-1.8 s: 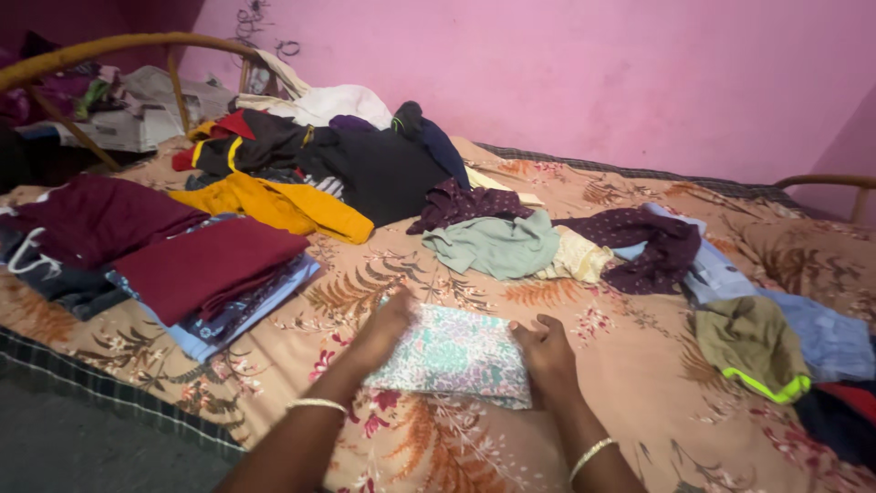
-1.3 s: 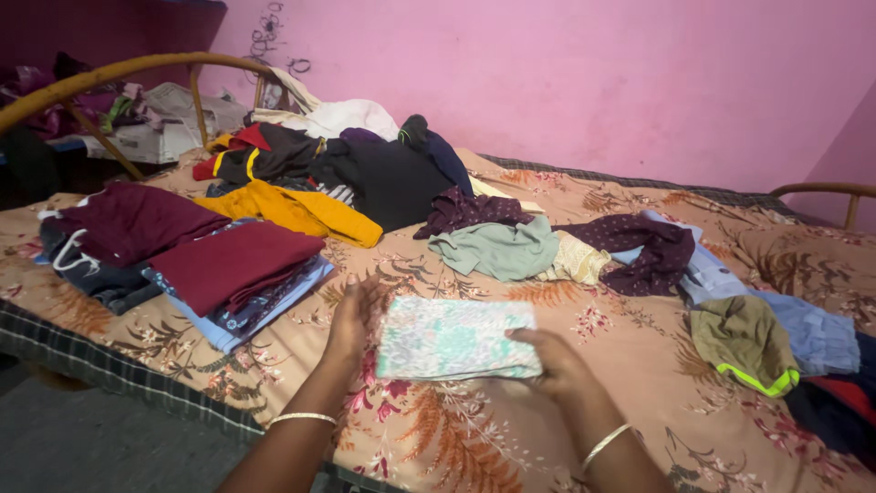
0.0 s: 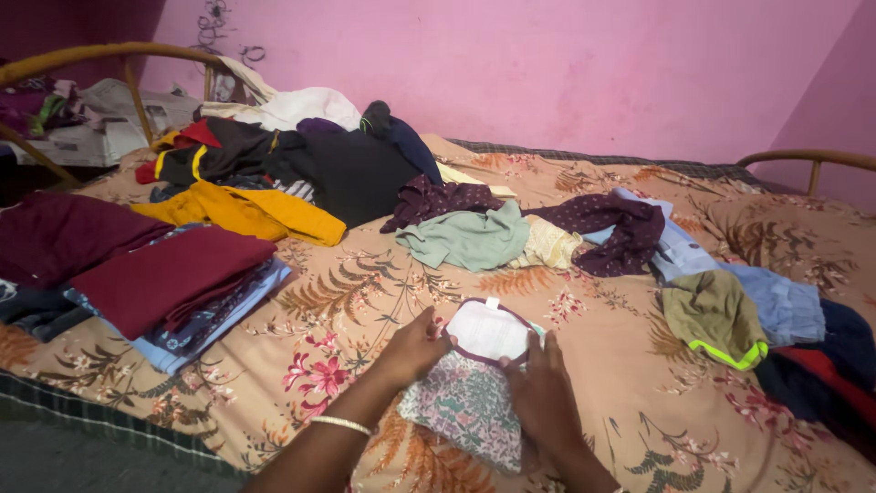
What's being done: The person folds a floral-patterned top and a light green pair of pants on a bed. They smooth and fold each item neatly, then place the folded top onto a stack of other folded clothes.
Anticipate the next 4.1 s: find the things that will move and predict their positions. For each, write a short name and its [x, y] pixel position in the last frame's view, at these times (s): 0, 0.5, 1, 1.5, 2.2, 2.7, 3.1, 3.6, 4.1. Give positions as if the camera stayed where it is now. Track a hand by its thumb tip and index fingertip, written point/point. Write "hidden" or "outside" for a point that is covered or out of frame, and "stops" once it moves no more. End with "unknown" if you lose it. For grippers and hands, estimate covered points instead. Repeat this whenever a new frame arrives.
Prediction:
floral top with maroon neckline: [472, 383] [465, 379] [341, 322] [133, 251] [163, 256] [141, 266] stops
light green pants: [465, 237] [465, 237] [465, 237] [465, 237] [465, 237] [449, 235] [421, 253] [419, 274] [438, 236]
left hand: [451, 343]/[428, 316] [469, 346]/[459, 318] [353, 279]/[352, 266] [158, 186]/[125, 160] [131, 235]/[95, 231] [124, 235]/[99, 237] [263, 241]/[253, 223] [405, 272]/[418, 255] [438, 93]/[458, 64]
right hand: [506, 359]/[536, 333] [516, 344]/[536, 327] [385, 294]/[383, 273] [203, 224]/[209, 213] [450, 276]/[460, 265] [470, 263]/[488, 243] [422, 296]/[411, 296] [463, 317]/[461, 296] [483, 231]/[503, 168]

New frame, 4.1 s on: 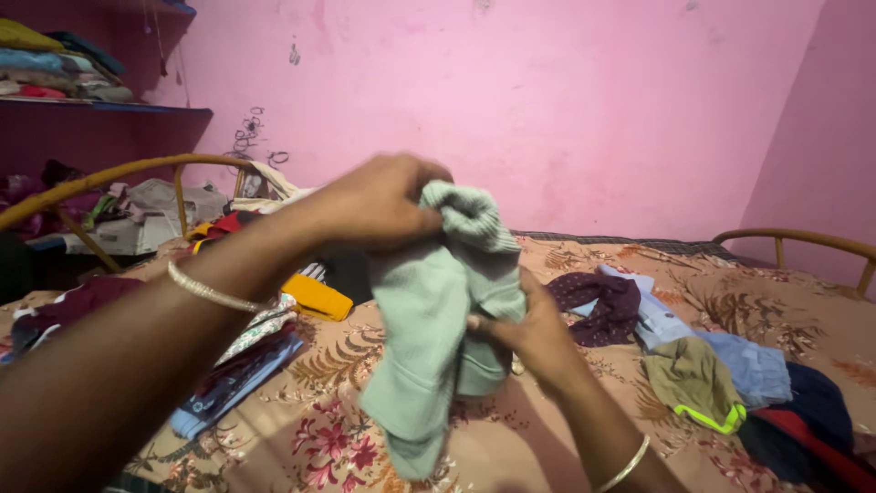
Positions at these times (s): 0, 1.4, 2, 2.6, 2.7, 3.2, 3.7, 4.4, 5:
light green pants: [438, 322] [440, 383] [466, 400] [463, 426] [466, 428] [467, 430] [471, 445] [474, 451] [483, 452]
left hand: [433, 218]/[448, 195] [333, 305]/[311, 297] [340, 412]/[323, 419] [292, 474]/[304, 442] [287, 472]/[302, 429] [302, 459]/[315, 434] [284, 489]/[307, 445] outside/[298, 440] [386, 481]/[380, 427]
right hand: [476, 318]/[492, 264] [555, 384]/[566, 343] [648, 396]/[646, 367] [617, 477]/[600, 443] [639, 473]/[620, 442] [715, 424]/[704, 424] [704, 475]/[696, 452] outside/[720, 479] [703, 471]/[689, 438]

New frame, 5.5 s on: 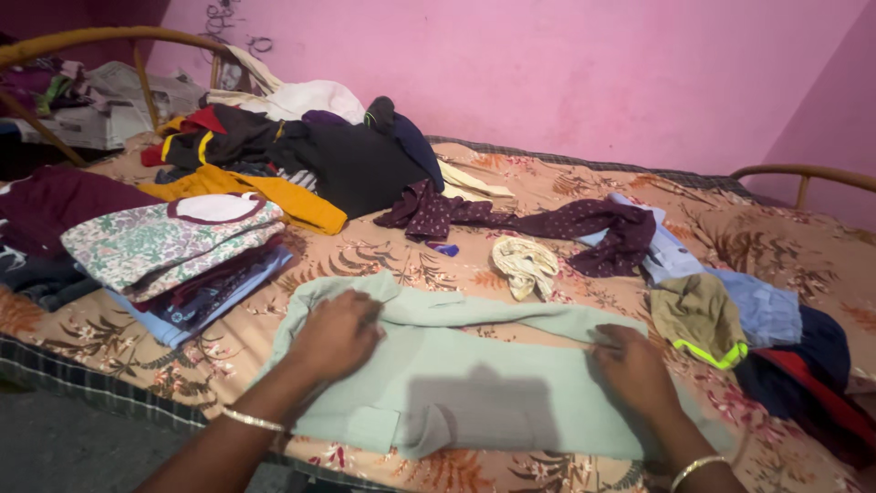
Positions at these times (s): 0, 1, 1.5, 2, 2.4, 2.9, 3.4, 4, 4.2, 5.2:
light green pants: [472, 367] [463, 351] stops
cream and yellow striped cloth: [526, 266] [526, 266] [526, 266] [526, 266] [526, 266] [520, 244] [571, 222] stops
left hand: [379, 331]/[376, 306] [324, 254]/[317, 249] [427, 305]/[417, 293] [418, 328]/[408, 300] [430, 307]/[409, 300] [468, 305]/[462, 281] [449, 312]/[447, 285] [447, 318]/[426, 287] [446, 316]/[424, 285] [497, 311]/[482, 279]
right hand: [596, 353]/[603, 331] [687, 280]/[696, 258] [506, 300]/[498, 290] [508, 321]/[526, 295] [576, 311]/[601, 297] [517, 246]/[537, 232] [445, 301]/[460, 278] [563, 313]/[591, 296] [610, 304]/[632, 299] [544, 285]/[555, 260]

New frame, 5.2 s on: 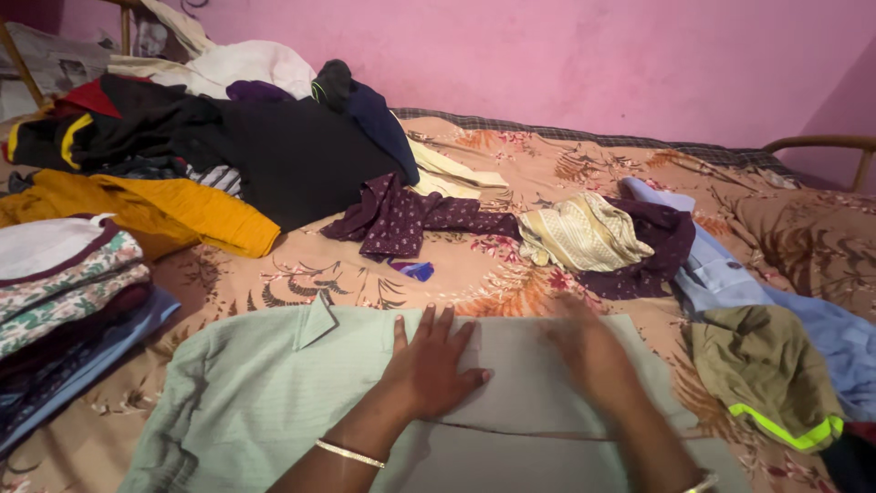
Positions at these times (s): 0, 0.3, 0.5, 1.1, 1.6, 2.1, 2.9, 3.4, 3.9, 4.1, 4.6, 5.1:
light green pants: [445, 427] [445, 427] [445, 427] [445, 427] [445, 427] [445, 427] [445, 413] [423, 415] [441, 470] stops
left hand: [487, 376]/[466, 322] [487, 376]/[464, 321] [492, 376]/[468, 319] [489, 376]/[465, 320] [489, 377]/[463, 318] [385, 301]/[377, 298] [253, 310]/[250, 315] [252, 303]/[253, 306] [317, 366]/[304, 336] [311, 415]/[296, 355] [318, 465]/[309, 393] [311, 470]/[298, 390]
right hand: [551, 331]/[566, 294] [478, 373]/[499, 323] [521, 350]/[557, 310] [559, 335]/[606, 308] [487, 355]/[513, 310] [529, 339]/[571, 308] [354, 306]/[364, 292] [308, 306]/[308, 286] [348, 372]/[358, 333] [401, 404]/[426, 348] outside outside

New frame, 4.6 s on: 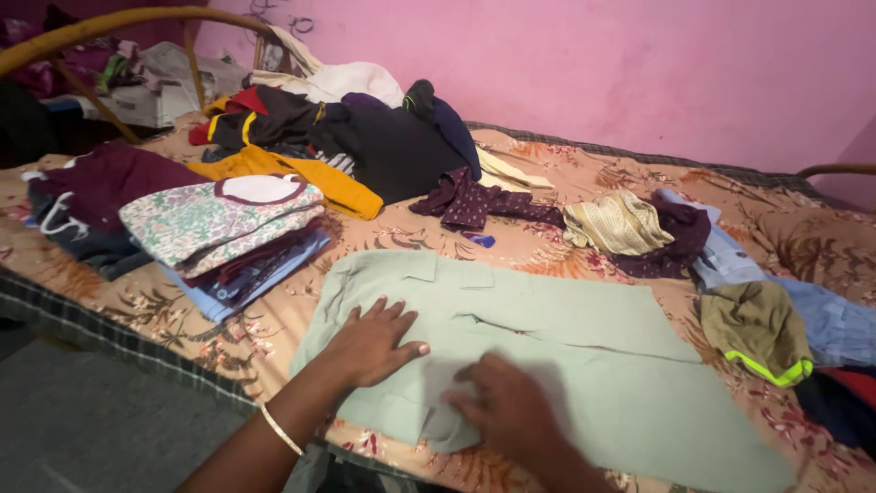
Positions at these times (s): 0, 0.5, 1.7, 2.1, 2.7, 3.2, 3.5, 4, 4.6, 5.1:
left hand: [423, 347]/[410, 310] [417, 352]/[403, 308] [417, 351]/[403, 308] [416, 352]/[403, 310] [416, 352]/[404, 309] [416, 352]/[403, 310] [417, 354]/[403, 311] [405, 364]/[405, 320] [322, 356]/[312, 319] [378, 336]/[373, 303]
right hand: [450, 401]/[464, 383] [454, 452]/[452, 394] [499, 439]/[477, 400] [537, 443]/[520, 411] [505, 401]/[504, 399] [475, 432]/[486, 391] [505, 448]/[475, 394] [402, 455]/[398, 401] [413, 423]/[394, 383] [430, 404]/[450, 349]

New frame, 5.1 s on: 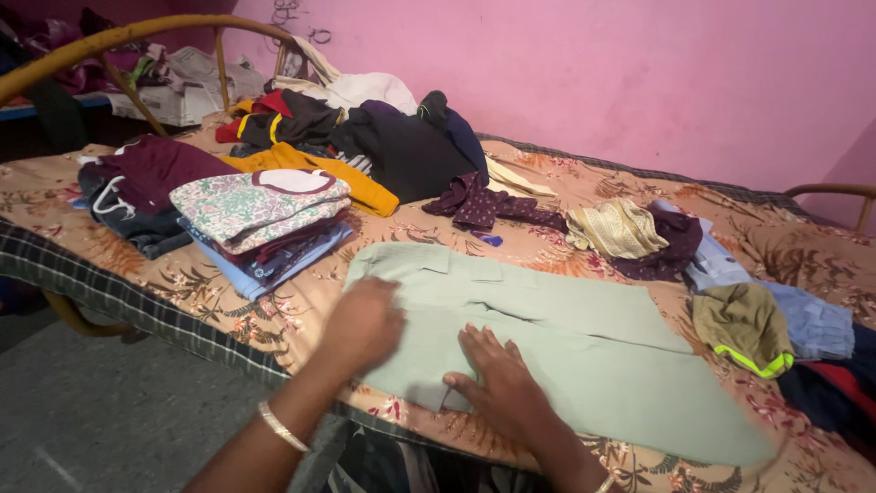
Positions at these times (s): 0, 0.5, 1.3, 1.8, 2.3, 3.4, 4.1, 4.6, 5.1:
left hand: [401, 314]/[396, 286] [434, 333]/[414, 295] [427, 329]/[410, 292] [422, 327]/[404, 289] [420, 325]/[403, 289] [457, 317]/[438, 285] [458, 322]/[437, 291] [467, 319]/[446, 286] [468, 317]/[446, 284]
right hand: [448, 376]/[464, 330] [548, 376]/[586, 339] [548, 377]/[577, 339] [646, 385]/[681, 365] [678, 346]/[698, 361] [553, 318]/[581, 304] [644, 320]/[665, 330] [667, 327]/[685, 339] [656, 323]/[681, 310]

